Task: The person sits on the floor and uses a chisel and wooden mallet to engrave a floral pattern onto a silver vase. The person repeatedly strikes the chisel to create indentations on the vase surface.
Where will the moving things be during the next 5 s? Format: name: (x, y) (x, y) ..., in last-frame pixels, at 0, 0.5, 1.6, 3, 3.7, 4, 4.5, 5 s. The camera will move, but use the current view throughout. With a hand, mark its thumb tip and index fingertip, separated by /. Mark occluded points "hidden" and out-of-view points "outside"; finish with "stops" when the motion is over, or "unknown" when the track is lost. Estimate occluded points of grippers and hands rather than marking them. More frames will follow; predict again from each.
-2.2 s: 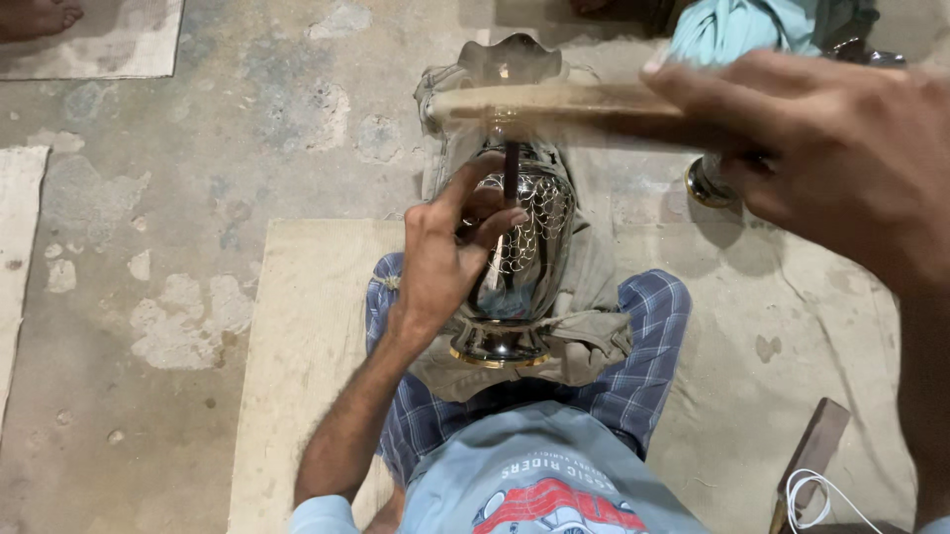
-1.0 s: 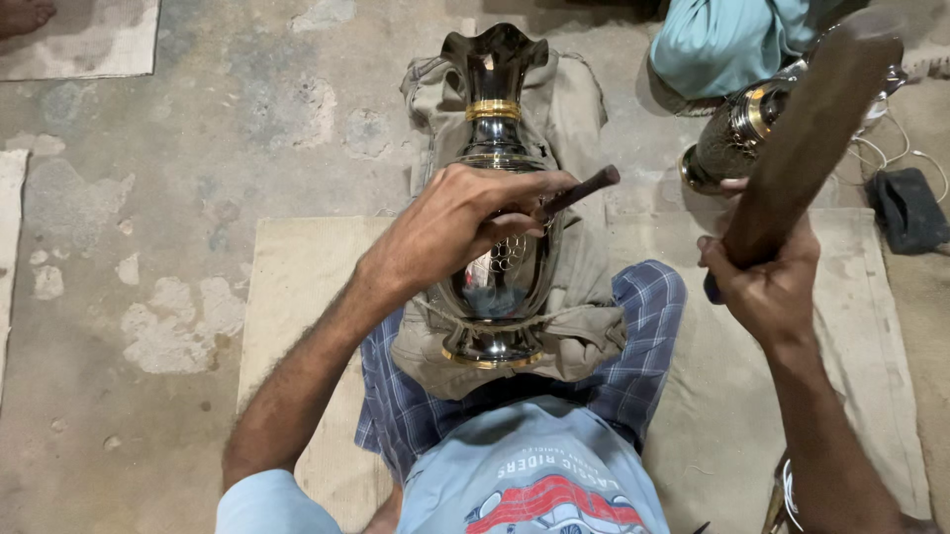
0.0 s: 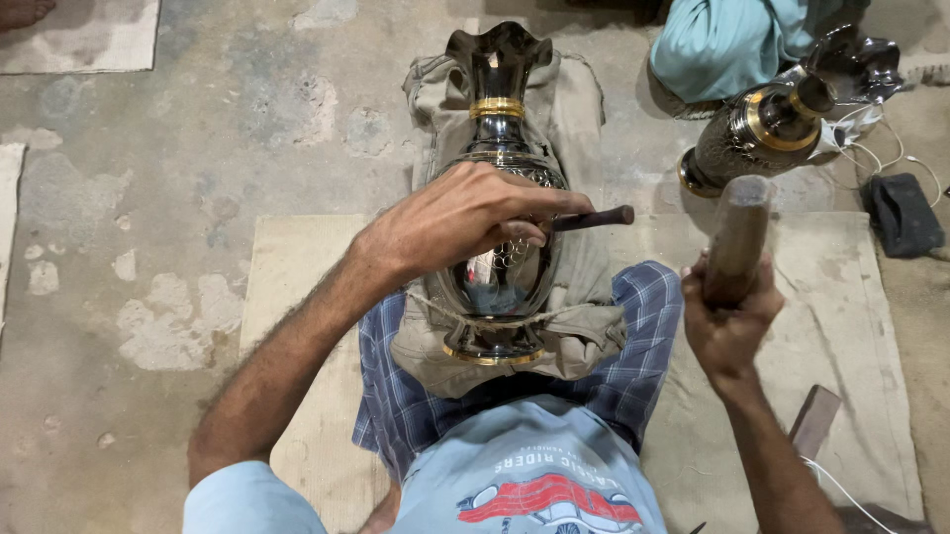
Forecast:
dark metal chisel: (582, 221) (586, 236) (524, 189) (540, 195) (566, 214) (513, 186) (519, 190) (475, 201)
wooden stick mallet: (738, 245) (684, 258) (644, 119) (613, 117) (670, 212) (629, 200) (623, 121) (614, 123)
left hand: (542, 247)/(591, 205) (525, 236)/(572, 225) (515, 234)/(520, 179) (520, 236)/(532, 179) (504, 231)/(570, 209) (510, 228)/(510, 168) (515, 228)/(516, 175) (485, 213)/(471, 172)
right hand: (692, 273)/(712, 257) (688, 279)/(701, 263) (712, 200)/(705, 119) (689, 172)/(683, 94) (690, 257)/(713, 203) (682, 256)/(675, 187) (721, 169)/(711, 96) (698, 177)/(688, 99)

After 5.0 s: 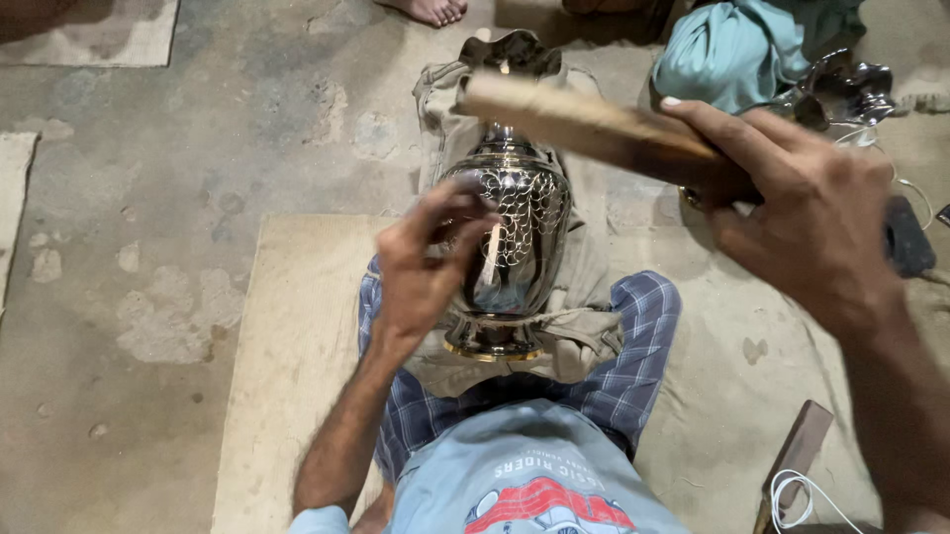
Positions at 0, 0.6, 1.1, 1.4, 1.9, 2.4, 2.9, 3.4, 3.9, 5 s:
dark metal chisel: (478, 205) (449, 171) (562, 216) (562, 238) (560, 223) (544, 190) (563, 228) (565, 265) (563, 214) (563, 225)
wooden stick mallet: (616, 133) (669, 190) (675, 184) (654, 256) (671, 219) (682, 190) (660, 245) (667, 300) (643, 262) (665, 261)
left hand: (488, 216)/(475, 176) (469, 213)/(438, 145) (521, 240)/(566, 204) (528, 247)/(579, 221) (523, 242)/(565, 205) (514, 224)/(545, 175) (530, 248)/(570, 219) (513, 234)/(574, 249) (529, 243)/(575, 199) (522, 248)/(565, 216)
right hand: (696, 189)/(687, 113) (645, 269)/(676, 205) (656, 284)/(695, 231) (681, 291)/(707, 262) (699, 270)/(714, 241) (713, 261)/(732, 207) (700, 299)/(724, 259) (678, 308)/(704, 288) (660, 318)/(683, 252) (687, 301)/(707, 271)

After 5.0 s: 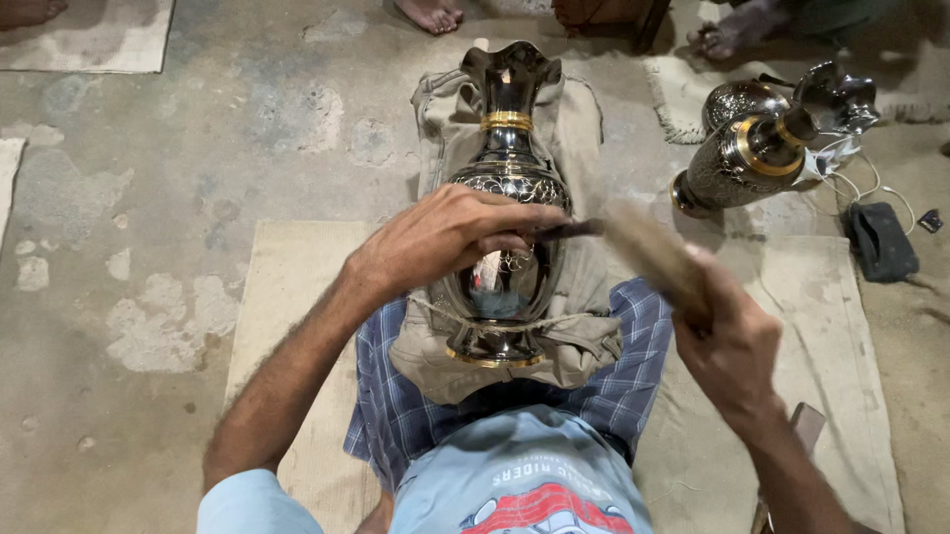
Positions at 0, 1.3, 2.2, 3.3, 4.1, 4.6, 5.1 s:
dark metal chisel: (561, 231) (406, 181) (368, 179) (567, 245) (569, 245) (503, 229) (485, 236)
wooden stick mallet: (661, 267) (609, 191) (645, 215) (606, 247) (661, 234) (659, 203) (598, 214)
left hand: (521, 255)/(563, 223) (415, 146)/(393, 125) (401, 175)/(354, 145) (529, 274)/(572, 228) (534, 272)/(570, 230) (500, 251)/(496, 211) (496, 253)/(472, 214)
right hand: (683, 306)/(702, 276) (585, 266)/(583, 194) (608, 292)/(613, 211) (620, 317)/(647, 258) (699, 283)/(731, 243) (748, 249)/(741, 188) (730, 248)/(697, 189)

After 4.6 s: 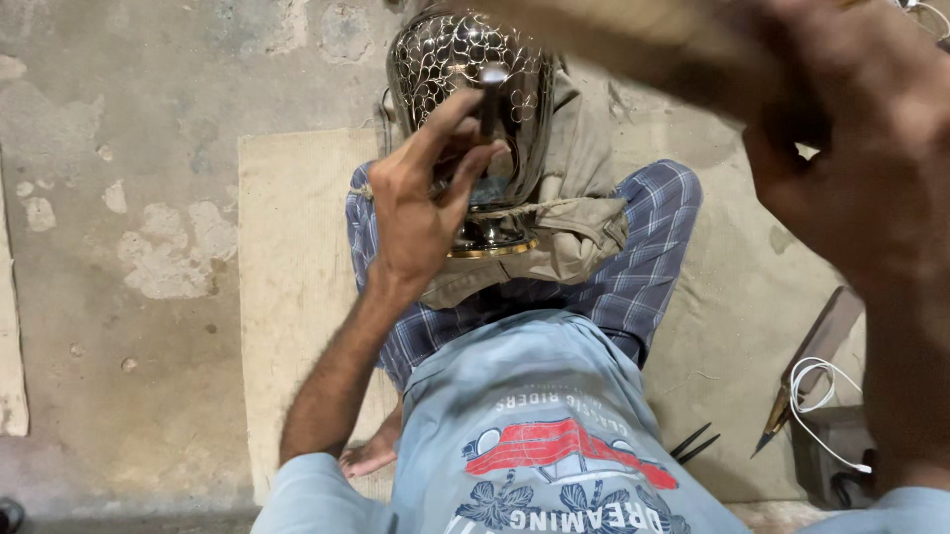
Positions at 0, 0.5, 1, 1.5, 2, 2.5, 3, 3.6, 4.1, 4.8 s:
dark metal chisel: (488, 114) (468, 125) (543, 116) (584, 121) (586, 158) (583, 185) (583, 179) (569, 111) (523, 86) (496, 107)
wooden stick mallet: (668, 52) (589, 74) (723, 91) (643, 136) (775, 205) (650, 218) (663, 193) (805, 118) (763, 69) (667, 61)
left hand: (490, 142)/(477, 92) (484, 145)/(448, 98) (512, 153)/(537, 95) (541, 142)/(591, 97) (539, 160)/(600, 137) (539, 150)/(592, 151) (530, 140)/(591, 148) (524, 145)/(566, 79) (501, 136)/(512, 72) (490, 122)/(491, 74)
right hand: (781, 100)/(773, 9) (755, 99)/(710, 17) (732, 151)/(761, 70) (628, 262)/(665, 180) (604, 264)/(659, 224) (589, 261)/(601, 262) (593, 257)/(622, 248) (672, 200)/(729, 156) (726, 109)/(763, 31) (731, 117)/(720, 20)

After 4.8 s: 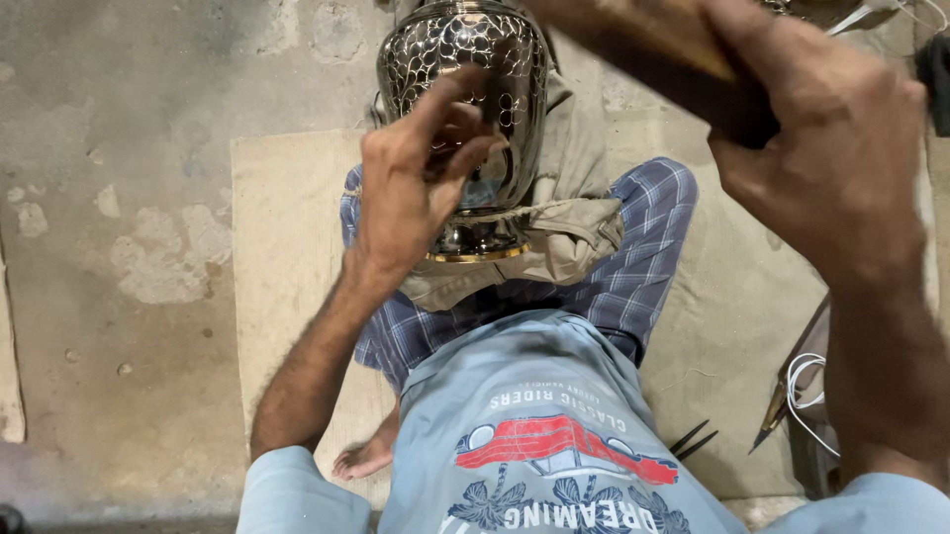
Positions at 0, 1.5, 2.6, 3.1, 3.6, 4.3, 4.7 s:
dark metal chisel: (490, 107) (533, 93) (585, 173) (584, 192) (567, 137) (576, 183) (573, 164)
wooden stick mallet: (661, 59) (763, 60) (724, 217) (796, 276) (602, 166) (681, 201) (661, 166)
left hand: (484, 122)/(485, 74) (512, 138)/(524, 79) (531, 172)/(580, 150) (521, 161)/(595, 165) (525, 175)/(575, 110) (507, 161)/(588, 153) (499, 153)/(575, 139)
right hand: (725, 116)/(714, 19) (722, 105)/outside (640, 230)/(684, 208) (644, 231)/(678, 220) (634, 257)/(650, 173) (652, 235)/(686, 214) (674, 223)/(717, 188)

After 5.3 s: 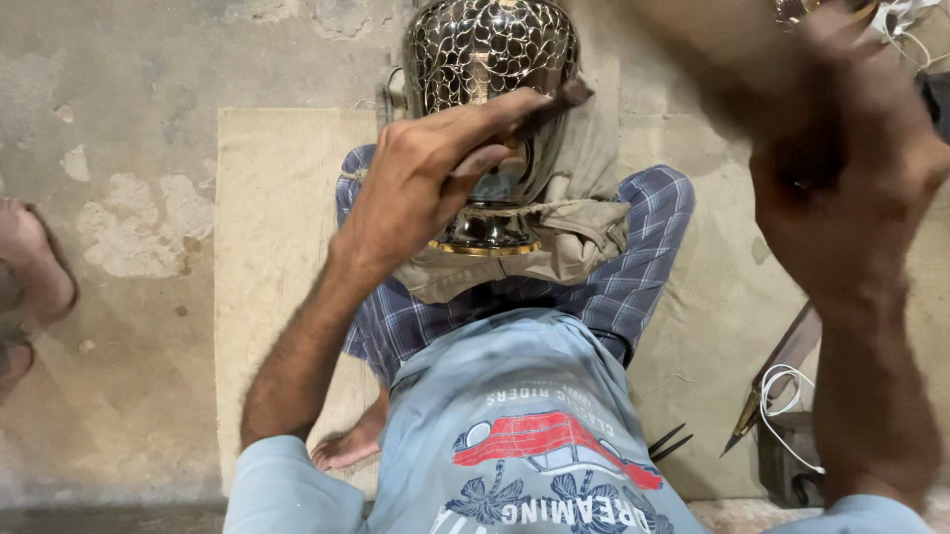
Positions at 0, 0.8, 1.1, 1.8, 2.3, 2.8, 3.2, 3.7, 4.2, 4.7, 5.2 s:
dark metal chisel: (543, 116) (477, 113) (461, 122) (485, 108) (492, 109) (506, 108) (509, 108) (545, 113) (583, 160) (580, 192) (492, 111)
wooden stick mallet: (727, 67) (660, 17) (539, 22) (624, 21) (772, 39) (780, 44) (644, 37) (752, 72) (837, 173) (657, 220) (633, 104)
left hand: (508, 157)/(534, 102) (488, 146)/(461, 95) (484, 154)/(444, 107) (498, 140)/(473, 88) (501, 146)/(479, 87) (503, 145)/(491, 86) (502, 150)/(496, 91) (520, 154)/(540, 94) (502, 158)/(582, 136) (524, 173)/(581, 169) (503, 155)/(485, 91)
right hand: (763, 121)/(809, 63) (712, 39)/outside (700, 52)/(613, 2) (751, 58)/outside (747, 79)/(762, 10) (740, 69)/outside (768, 92)/(758, 12) (701, 143)/(723, 69) (688, 181)/(752, 147) (664, 202)/(699, 178) (696, 182)/(695, 102)

